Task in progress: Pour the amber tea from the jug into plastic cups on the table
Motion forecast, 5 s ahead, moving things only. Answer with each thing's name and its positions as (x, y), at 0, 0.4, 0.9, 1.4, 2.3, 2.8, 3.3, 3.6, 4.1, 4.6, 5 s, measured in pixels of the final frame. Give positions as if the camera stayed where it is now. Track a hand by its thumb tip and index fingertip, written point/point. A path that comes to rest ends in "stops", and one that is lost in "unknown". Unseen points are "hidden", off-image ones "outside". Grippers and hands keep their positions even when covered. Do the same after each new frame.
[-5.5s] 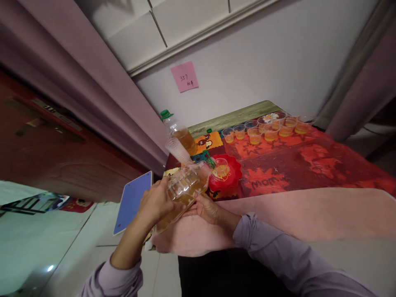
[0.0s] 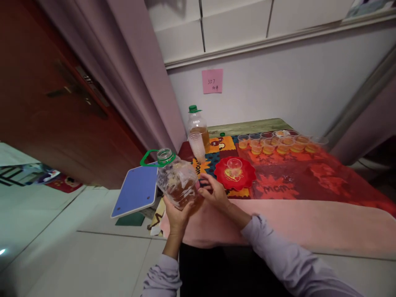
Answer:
open clear plastic tea jug with green handle: (179, 184) (179, 181) (197, 176) (201, 175) (202, 175) (203, 175) stops
left hand: (193, 199)/(173, 188) (192, 193)/(173, 183) (200, 194)/(181, 175) (201, 192)/(185, 173) (200, 191)/(188, 176) (201, 188)/(188, 176) (201, 188)/(188, 176) (200, 189)/(189, 174) stops
right hand: (198, 190)/(199, 174) (196, 198)/(194, 180) (204, 192)/(195, 179) (200, 193)/(196, 179) (202, 191)/(197, 181) stops

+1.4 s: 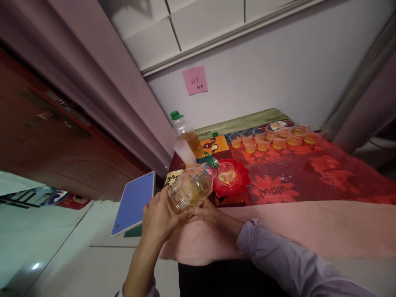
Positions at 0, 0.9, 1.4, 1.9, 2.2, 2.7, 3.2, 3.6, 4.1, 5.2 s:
right hand: (186, 212)/(186, 193) (189, 209)/(186, 195) (189, 209)/(185, 195) stops

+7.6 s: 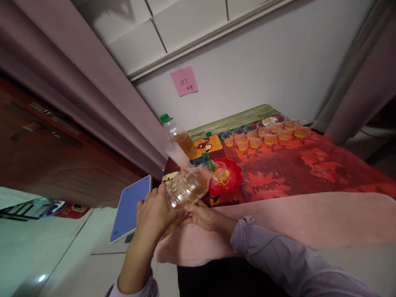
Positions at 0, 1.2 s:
open clear plastic tea jug with green handle: (186, 189) (158, 199)
left hand: (182, 206)/(168, 191) (171, 208)/(156, 202)
right hand: (182, 209)/(179, 198) (186, 200)/(189, 209)

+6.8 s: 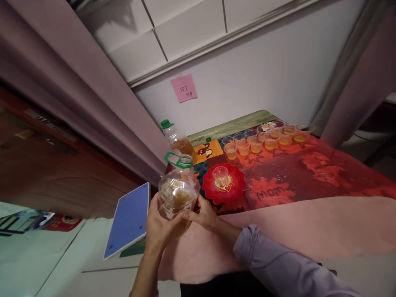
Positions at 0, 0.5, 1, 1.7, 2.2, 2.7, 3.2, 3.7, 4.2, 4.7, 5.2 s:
open clear plastic tea jug with green handle: (179, 192) (185, 195) (188, 194) stops
left hand: (187, 210)/(164, 192) (180, 215)/(171, 191) (181, 211)/(175, 192) stops
right hand: (181, 216)/(185, 193) (182, 218)/(180, 207) (185, 213)/(181, 207) stops

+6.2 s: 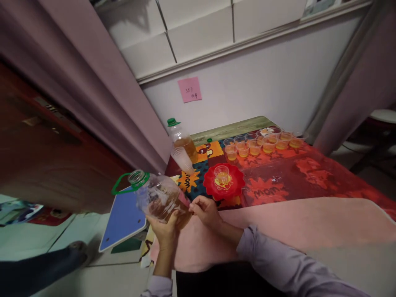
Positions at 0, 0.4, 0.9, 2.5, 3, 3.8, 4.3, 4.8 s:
small clear plastic cup: (222, 176) (221, 176) (222, 171) (298, 145) (249, 182) stops
small clear plastic cup: hidden hidden hidden hidden hidden (180, 158) (177, 153) (219, 177)
right hand: (189, 204)/(191, 209) (217, 175)/(221, 160) (219, 171)/(224, 161) (288, 145)/(303, 139) (253, 139)/(255, 131) (181, 158)/(183, 161) (177, 151)/(179, 150) (221, 177)/(221, 179)

